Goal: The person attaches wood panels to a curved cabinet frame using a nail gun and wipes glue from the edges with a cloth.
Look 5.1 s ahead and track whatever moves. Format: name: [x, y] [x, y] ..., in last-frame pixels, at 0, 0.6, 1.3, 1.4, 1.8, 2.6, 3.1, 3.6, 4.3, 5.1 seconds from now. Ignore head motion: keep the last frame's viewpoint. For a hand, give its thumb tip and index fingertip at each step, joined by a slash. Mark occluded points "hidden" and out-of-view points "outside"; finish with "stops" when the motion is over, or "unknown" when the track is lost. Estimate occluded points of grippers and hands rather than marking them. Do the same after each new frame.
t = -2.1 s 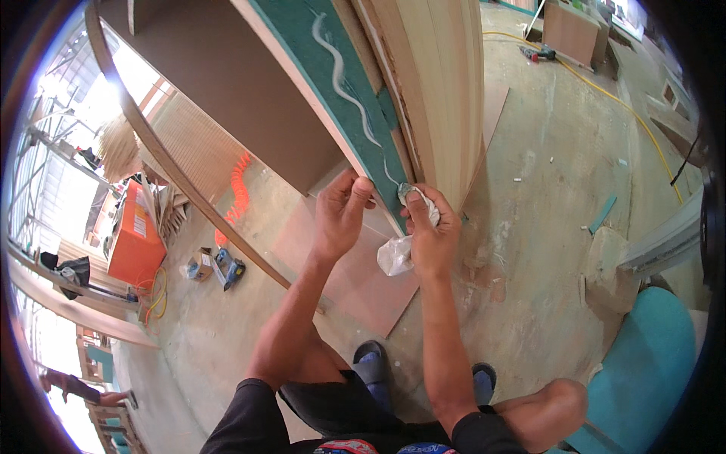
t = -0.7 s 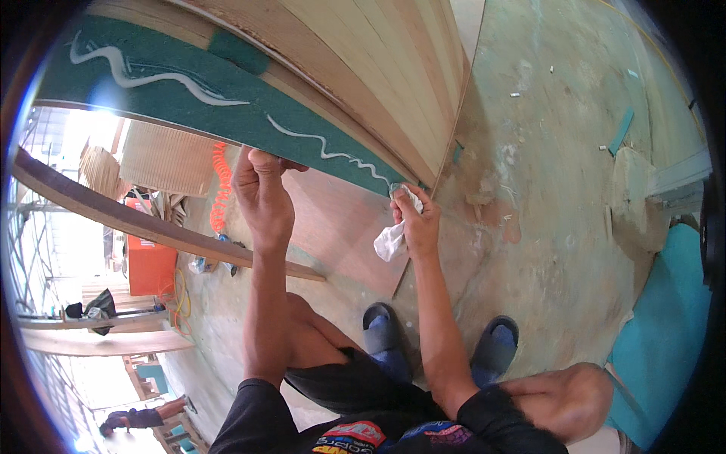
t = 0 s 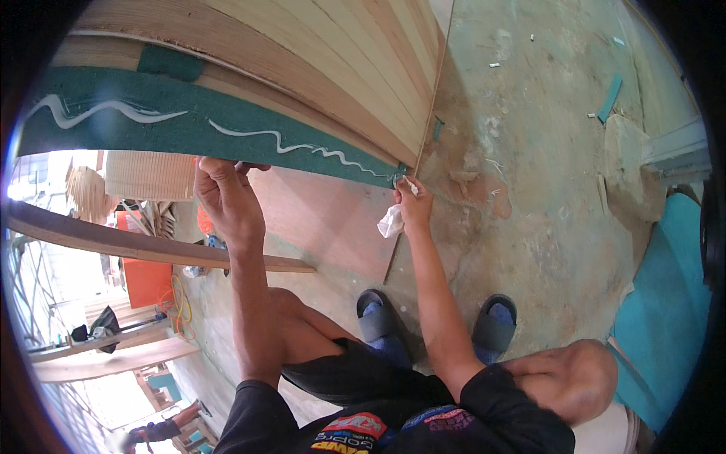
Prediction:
white plastic glue bag: [395, 216] [399, 222] [508, 196] [519, 198] [514, 227] stops
long wooden plank: [142, 246] [142, 246] [142, 246] [142, 246] [142, 246] [39, 290] [38, 157] [72, 196] hidden [75, 161]
left hand: [203, 164]/[235, 146] [204, 158]/[236, 143] [228, 170]/[240, 172] [202, 176]/[212, 178] [71, 195]/[59, 210] [43, 297]/[31, 277] unknown
right hand: [397, 180]/[397, 179] [400, 189]/[400, 189] [497, 176]/[529, 163] [507, 174]/[542, 165] [516, 115]/[512, 119] [497, 99]/[498, 129] [552, 163]/[539, 183] unknown

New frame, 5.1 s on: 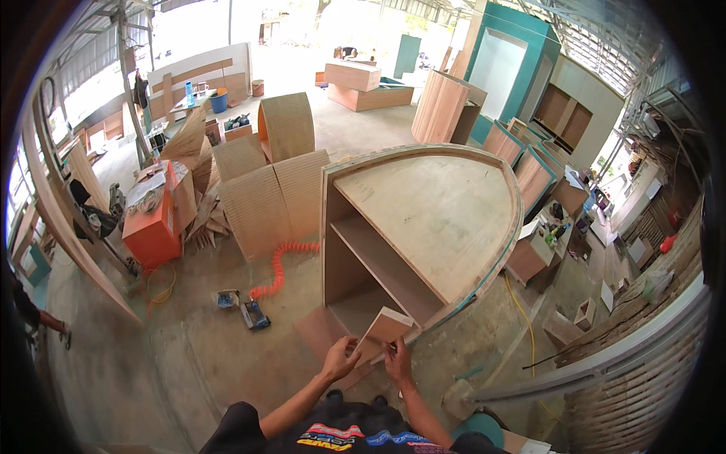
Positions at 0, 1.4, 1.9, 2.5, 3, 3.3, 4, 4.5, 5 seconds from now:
long wooden plank: [380, 337] [387, 341] [416, 357] [445, 343] [449, 324] stops
left hand: [361, 351]/[357, 338] [381, 350]/[379, 341] [407, 369]/[405, 359] [439, 346]/[436, 317] [452, 325]/[458, 295] [449, 322]/[455, 294] [445, 324]/[447, 298] [448, 324]/[448, 297] [450, 324]/[456, 297]
right hand: [382, 344]/[389, 336] [382, 352]/[393, 334] [395, 371]/[418, 346] [430, 356]/[453, 333] [424, 337]/[450, 318] stops

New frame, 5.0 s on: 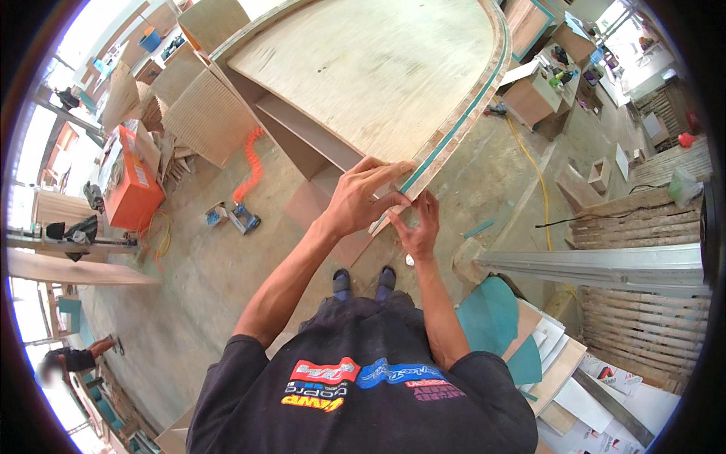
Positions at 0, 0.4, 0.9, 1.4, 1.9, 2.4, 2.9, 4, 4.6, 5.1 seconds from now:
long wooden plank: [408, 200] [403, 202] [406, 198] [428, 170] [420, 171] [420, 171] [423, 179] [444, 170] [489, 196] hidden
left hand: [408, 205]/[411, 164] [403, 215]/[375, 180] [405, 202]/[387, 189] [415, 193]/[395, 178] [418, 186]/[397, 178] [418, 189]/[399, 174] [421, 190]/[402, 178] [305, 303]/[303, 309] [285, 337]/[287, 346] [261, 214]/[258, 216]
right hand: [389, 213]/[421, 184] [386, 215]/[419, 186] [419, 212]/[435, 183] [390, 179]/[405, 149] [399, 187]/[426, 151] [419, 170]/[428, 146] [418, 177]/[442, 148] [437, 170]/[450, 157] [480, 194]/[494, 196] [420, 161]/[452, 165]

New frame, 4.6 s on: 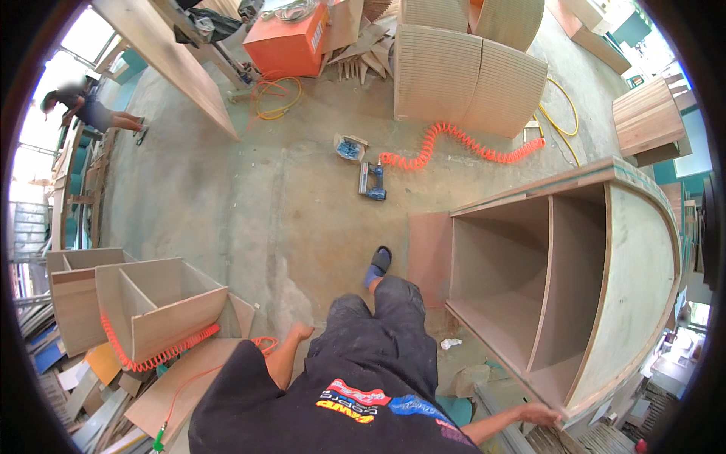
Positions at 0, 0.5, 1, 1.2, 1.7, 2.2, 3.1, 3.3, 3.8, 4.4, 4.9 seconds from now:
long wooden plank: [558, 418] hidden hidden hidden [551, 417] [554, 406] [547, 399] [549, 400] [557, 394] stops
blue pneumatic nail gun: [372, 180] [372, 180] [371, 183] [367, 191] [316, 227] [276, 277] [475, 344] [509, 376] [513, 395] [509, 404] [519, 396]
orange coiled air hose: [445, 129] [445, 129] [445, 129] [436, 131] [478, 183] [442, 236] [494, 352] [514, 326] [491, 338] [487, 336] [491, 327]
left hand: [315, 325]/[306, 330] [388, 197]/[382, 194] [377, 186]/[369, 174] [368, 193]/[362, 180] [329, 236]/[321, 217] [291, 293]/[287, 285] [440, 363]/[438, 355] [469, 382]/[472, 377] [486, 386]/[487, 381] [488, 392]/[492, 387] [496, 386]/[501, 380]
right hand: [559, 417]/[557, 415] [567, 378]/[568, 386] unknown

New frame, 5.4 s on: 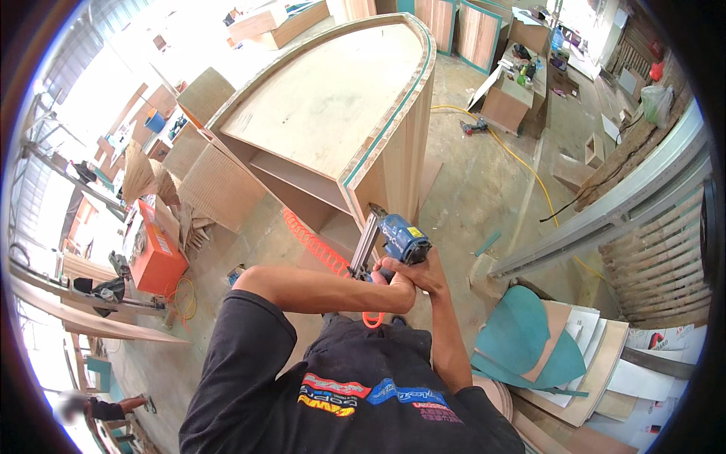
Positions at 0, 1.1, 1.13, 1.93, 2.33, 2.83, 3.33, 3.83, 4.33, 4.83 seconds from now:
blue pneumatic nail gun: [391, 242] [396, 245] [397, 243] [409, 218] [410, 217] [411, 215] [410, 214] [402, 222] [399, 231] [402, 231]
orange coiled air hose: [318, 246] [338, 254] [337, 253] [347, 260] [350, 257] [353, 253] [355, 246] [352, 253] [348, 255] [344, 256]
left hand: [386, 266]/[392, 258] [367, 187]/[356, 160] [367, 186]/[356, 160] [366, 183]/[351, 160] [353, 197]/[347, 197] [355, 192]/[322, 173] [361, 194]/[335, 190] [361, 191]/[344, 187] [361, 191]/[346, 186] [362, 193]/[338, 175]
right hand: [387, 263]/[394, 248] [418, 249]/[392, 248] [422, 247]/[394, 248] [404, 209]/[400, 210] [401, 211]/[401, 214] [398, 212]/[400, 216] [396, 213]/[399, 222] [389, 222]/[395, 230] [385, 230]/[389, 234] [386, 232]/[390, 241]

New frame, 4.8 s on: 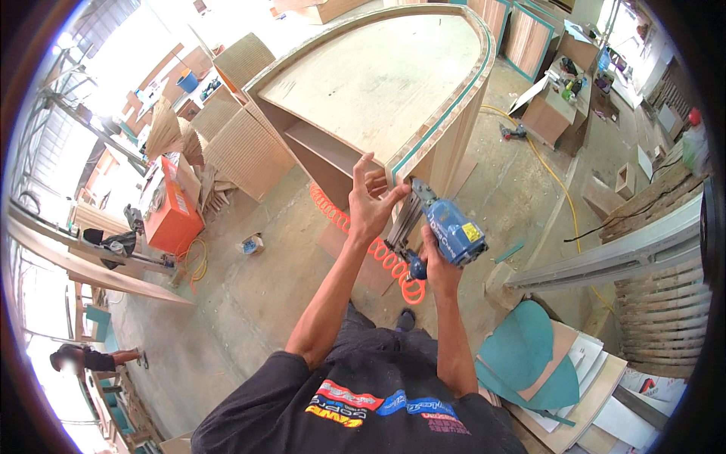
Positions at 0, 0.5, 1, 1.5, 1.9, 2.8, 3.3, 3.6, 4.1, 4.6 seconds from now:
long wooden plank: [407, 182] [407, 186] [407, 186] [407, 186] [407, 186] [421, 178] [426, 180] [426, 180] [436, 183] [431, 193]
blue pneumatic nail gun: [440, 230] [450, 245] [457, 262] [447, 257] [439, 251] [435, 244] [430, 242] [430, 241] [428, 239] [431, 262]
orange coiled air hose: [377, 247] [332, 214] [335, 216] [336, 202] [340, 194] [377, 227] [378, 226] [379, 226] [383, 221] [383, 234]
left hand: [406, 184]/[381, 161] [396, 154]/[418, 167] [395, 169]/[418, 182] [397, 170]/[415, 175] [388, 170]/[400, 172] [388, 167]/[395, 167] [386, 164]/[392, 168] [384, 163]/[392, 168] [380, 160]/[391, 164] [372, 156]/[382, 161]
right hand: [425, 229]/[426, 238] [441, 243]/[439, 243] [450, 257]/[448, 255] [434, 255]/[436, 252] [421, 249]/[422, 248] [416, 244]/[421, 245] [412, 242]/[415, 241] [413, 241]/[417, 236] [411, 240]/[415, 235] [421, 259]/[420, 259]

